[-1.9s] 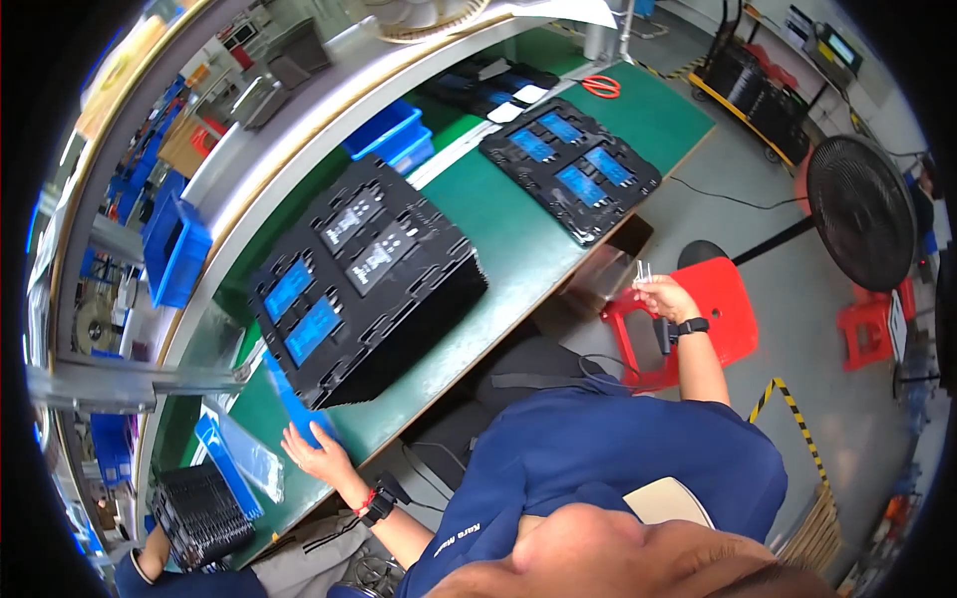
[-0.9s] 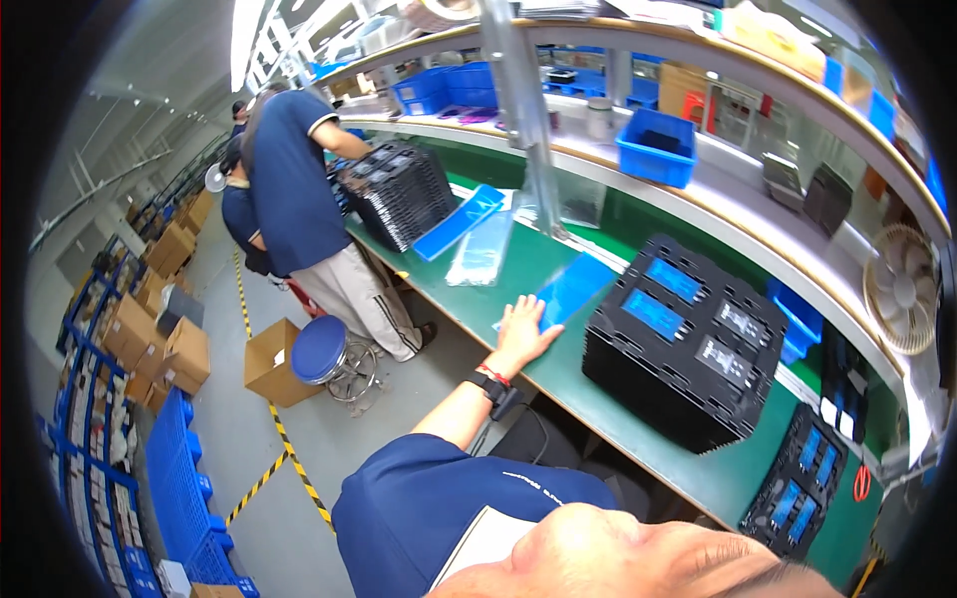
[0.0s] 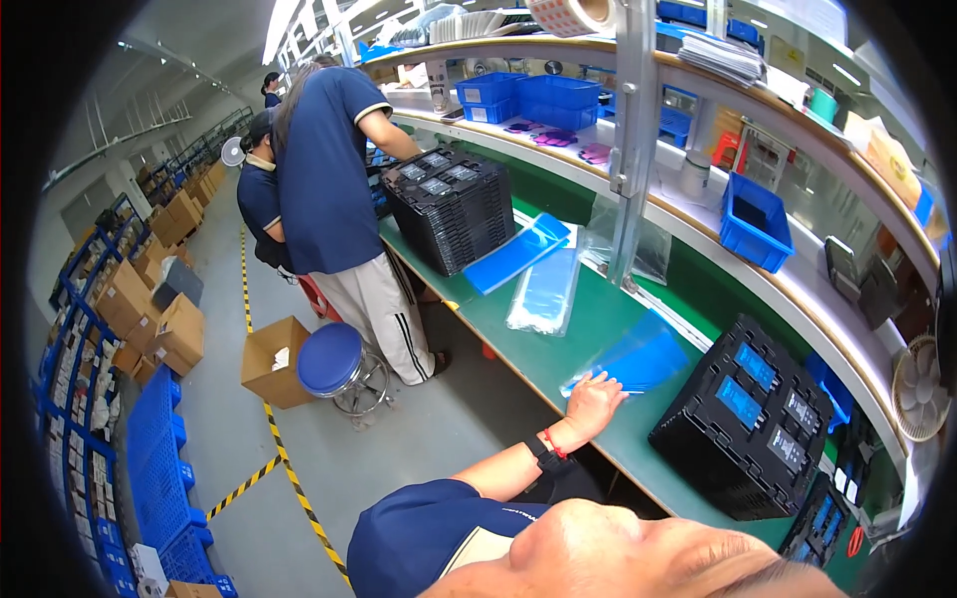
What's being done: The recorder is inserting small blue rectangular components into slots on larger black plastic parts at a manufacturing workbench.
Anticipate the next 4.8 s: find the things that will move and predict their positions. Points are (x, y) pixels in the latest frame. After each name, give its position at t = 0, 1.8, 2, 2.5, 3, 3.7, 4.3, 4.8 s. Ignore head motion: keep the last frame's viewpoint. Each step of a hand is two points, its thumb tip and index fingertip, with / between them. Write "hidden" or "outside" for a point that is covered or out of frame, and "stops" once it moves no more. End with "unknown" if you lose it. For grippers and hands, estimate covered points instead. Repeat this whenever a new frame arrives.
clear backing sheet with blue films: (636, 362) (636, 362) (636, 362) (636, 362) (636, 362) (625, 362) (640, 358) (770, 353)
left hand: (623, 397)/(616, 388) (546, 504)/(543, 506) (538, 507)/(538, 510) (553, 453)/(562, 452) (603, 392)/(594, 360) (594, 373)/(586, 362) (614, 375)/(608, 368) (755, 333)/(770, 351)
right hand: (686, 568)/(692, 564) (630, 556)/(639, 542) (626, 550)/(635, 545) (642, 554)/(654, 552) (730, 537)/(732, 543) (727, 539)/(730, 547) (736, 542)/(736, 550) (786, 525)/(800, 498)

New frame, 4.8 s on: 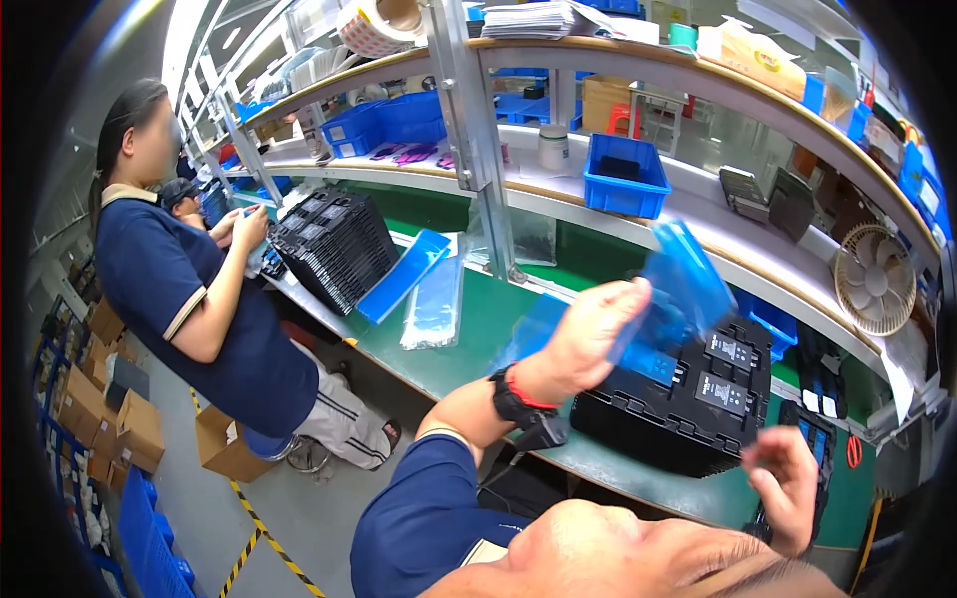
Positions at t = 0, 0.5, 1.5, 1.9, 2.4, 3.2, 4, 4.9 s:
clear backing sheet with blue films: (673, 299) (711, 334) (681, 319) (641, 269) (642, 274) (644, 276) (664, 312) (637, 283)
left hand: (640, 282)/(668, 297) (665, 345)/(674, 274) (675, 379)/(666, 346) (607, 269)/(612, 246) (612, 273)/(619, 250) (614, 279)/(621, 255) (655, 335)/(669, 270) (608, 286)/(614, 262)
right hand: (753, 475)/(762, 442) (719, 381)/(721, 359) (735, 401)/(747, 393) (756, 337)/(763, 345) (747, 345)/(755, 352) (743, 347)/(753, 353) (693, 358)/(711, 314) (742, 385)/(750, 392)

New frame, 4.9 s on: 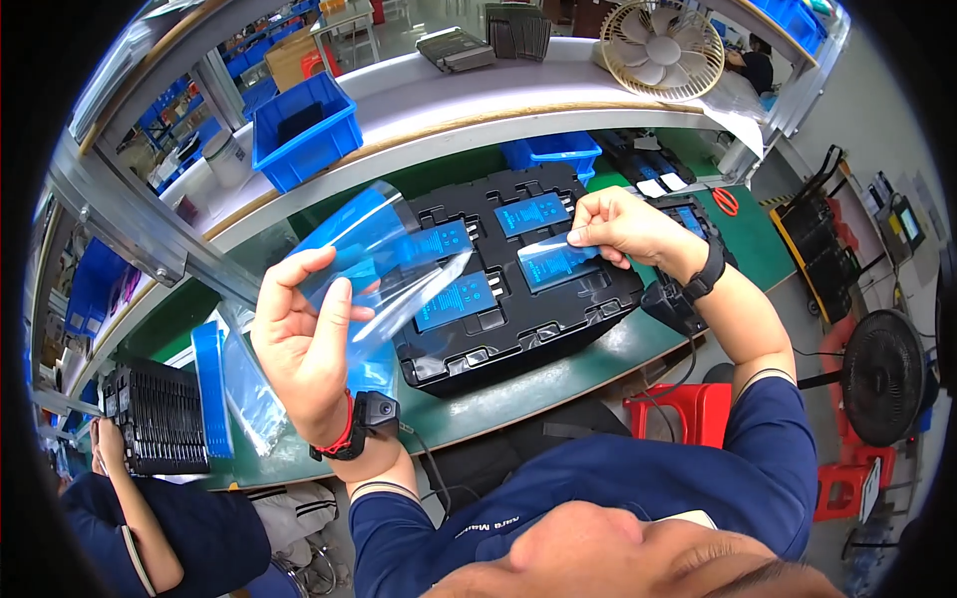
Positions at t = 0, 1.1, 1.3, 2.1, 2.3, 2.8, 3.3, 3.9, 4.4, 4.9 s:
clear backing sheet with blue films: (366, 254) (371, 254) (362, 257) (354, 265) (348, 259) (315, 242) (335, 238) (345, 240) (336, 237) (327, 244)
black plastic battery tray: (501, 269) (501, 269) (502, 263) (503, 251) (551, 243) (711, 251) (696, 257) (698, 257) (701, 241) (701, 241)
blue protective film piece: (531, 214) (531, 214) (531, 214) (532, 195) (592, 187) (703, 217) stops
blue protective film piece: (556, 260) (551, 268) (555, 265) (555, 251) (608, 253) (739, 262) (720, 274) stops
left hand: (340, 285)/(325, 254) (347, 278)/(334, 245) (344, 278)/(328, 244) (327, 279)/(311, 246) (318, 275)/(302, 243) (297, 265)/(272, 229) (308, 264)/(292, 231) (317, 264)/(302, 228) (313, 266)/(297, 231) (311, 269)/(294, 235)
right hand: (570, 241)/(585, 240) (564, 253)/(577, 237) (581, 224)/(598, 193) (612, 215)/(601, 189) (667, 231)/(659, 203) (742, 295)/(756, 295) (715, 311)/(737, 306) (709, 309)/(725, 298) (685, 257)/(688, 239) (569, 278)/(552, 246)

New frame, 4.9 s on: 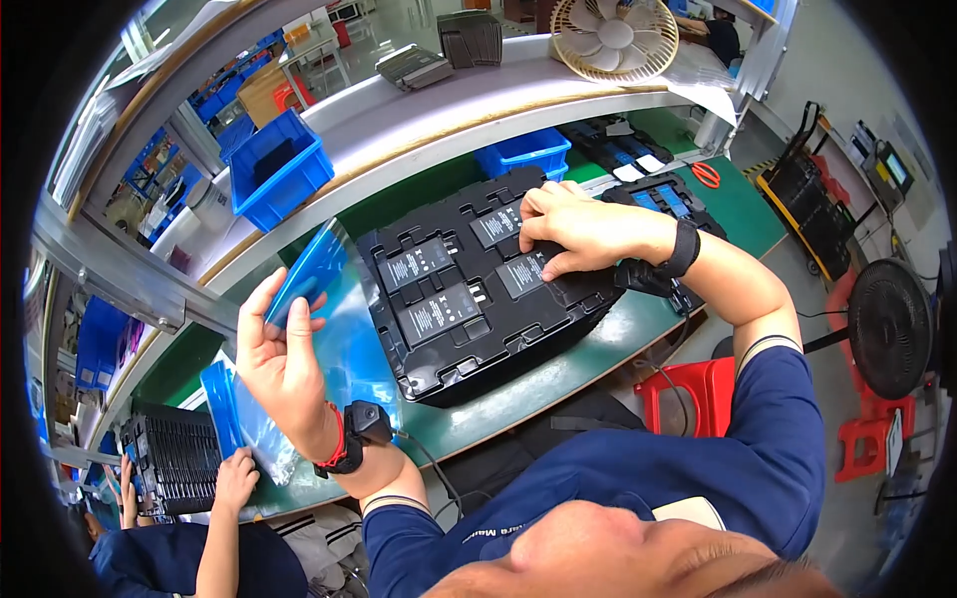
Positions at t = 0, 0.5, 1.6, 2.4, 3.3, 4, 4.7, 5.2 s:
black phone battery: (526, 272) (521, 267) (498, 283) stops
left hand: (299, 301)/(279, 272) (303, 300)/(283, 269) (314, 296)/(298, 266) (313, 301)/(296, 269) (304, 307)/(286, 275) (299, 305)/(280, 275) (295, 312)/(276, 281) (302, 303)/(283, 273)
right hand: (551, 276)/(531, 247) (553, 271)/(559, 263) (520, 220)/(526, 211) (436, 267)/(423, 241) (527, 221)/(513, 205) (538, 226)/(518, 212) (548, 216)/(523, 211) (499, 271)/(485, 253)

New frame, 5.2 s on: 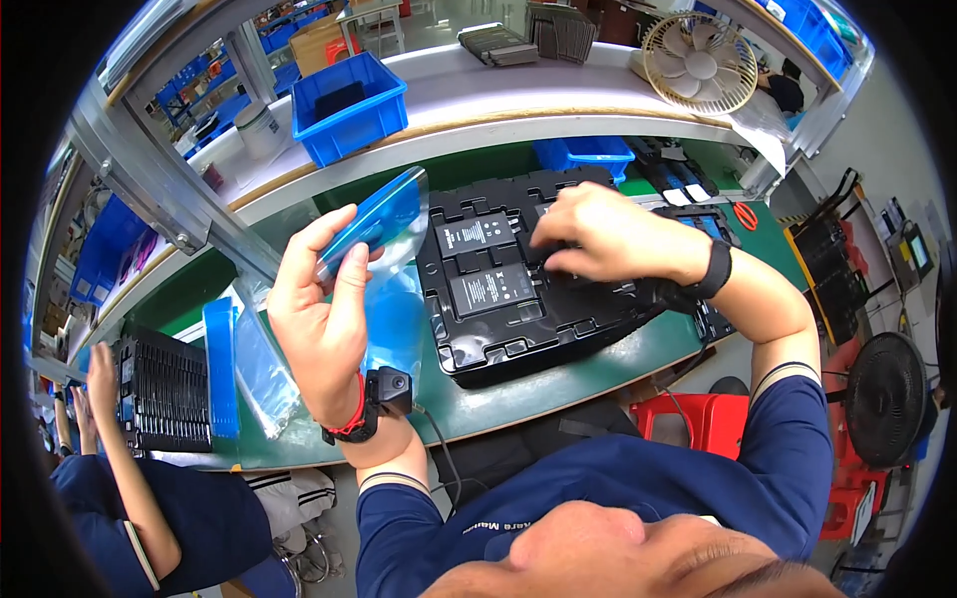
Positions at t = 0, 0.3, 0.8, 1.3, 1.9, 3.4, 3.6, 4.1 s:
clear backing sheet with blue films: (380, 220) (384, 223) (374, 225) (390, 219) (464, 260) (379, 219) (379, 218) (384, 208)
left hand: (360, 247)/(346, 210) (367, 253)/(354, 213) (361, 250)/(346, 210) (365, 248)/(353, 209) (435, 276)/(436, 252) (359, 239)/(341, 205) (362, 236)/(346, 205) (366, 234)/(349, 199)
right hand: (558, 263)/(547, 242) (528, 297)/(521, 259) (541, 296)/(537, 283) (519, 299)/(534, 287) (519, 271)/(505, 225) (587, 201)/(598, 203) stops

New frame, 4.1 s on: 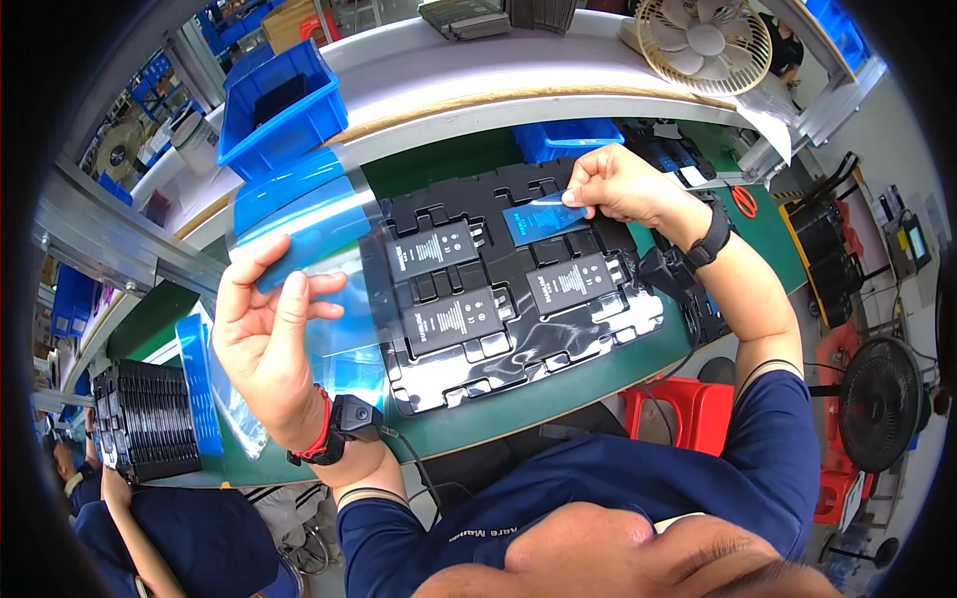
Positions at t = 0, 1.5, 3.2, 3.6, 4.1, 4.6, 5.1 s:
clear backing sheet with blue films: (314, 239) (380, 287) (353, 243) (414, 288) (301, 317) (232, 317) (239, 314)
blue protective film piece: hidden (556, 237) (565, 277) (553, 282) stops
blue protective film piece: hidden hidden hidden hidden (396, 147) (440, 233) (440, 236)
left hand: (294, 275)/(275, 232) (365, 365)/(347, 271) (326, 272)/(302, 218) (373, 279)/(374, 262) (231, 317)/(258, 276) (202, 332)/(188, 300) (209, 323)/(199, 290)
right hand: (566, 200)/(577, 201) (606, 236)/(612, 234) (588, 262)/(601, 245) (483, 278)/(467, 211) (456, 147)/(468, 152) (458, 215)/(474, 213) (459, 218)/(475, 216)

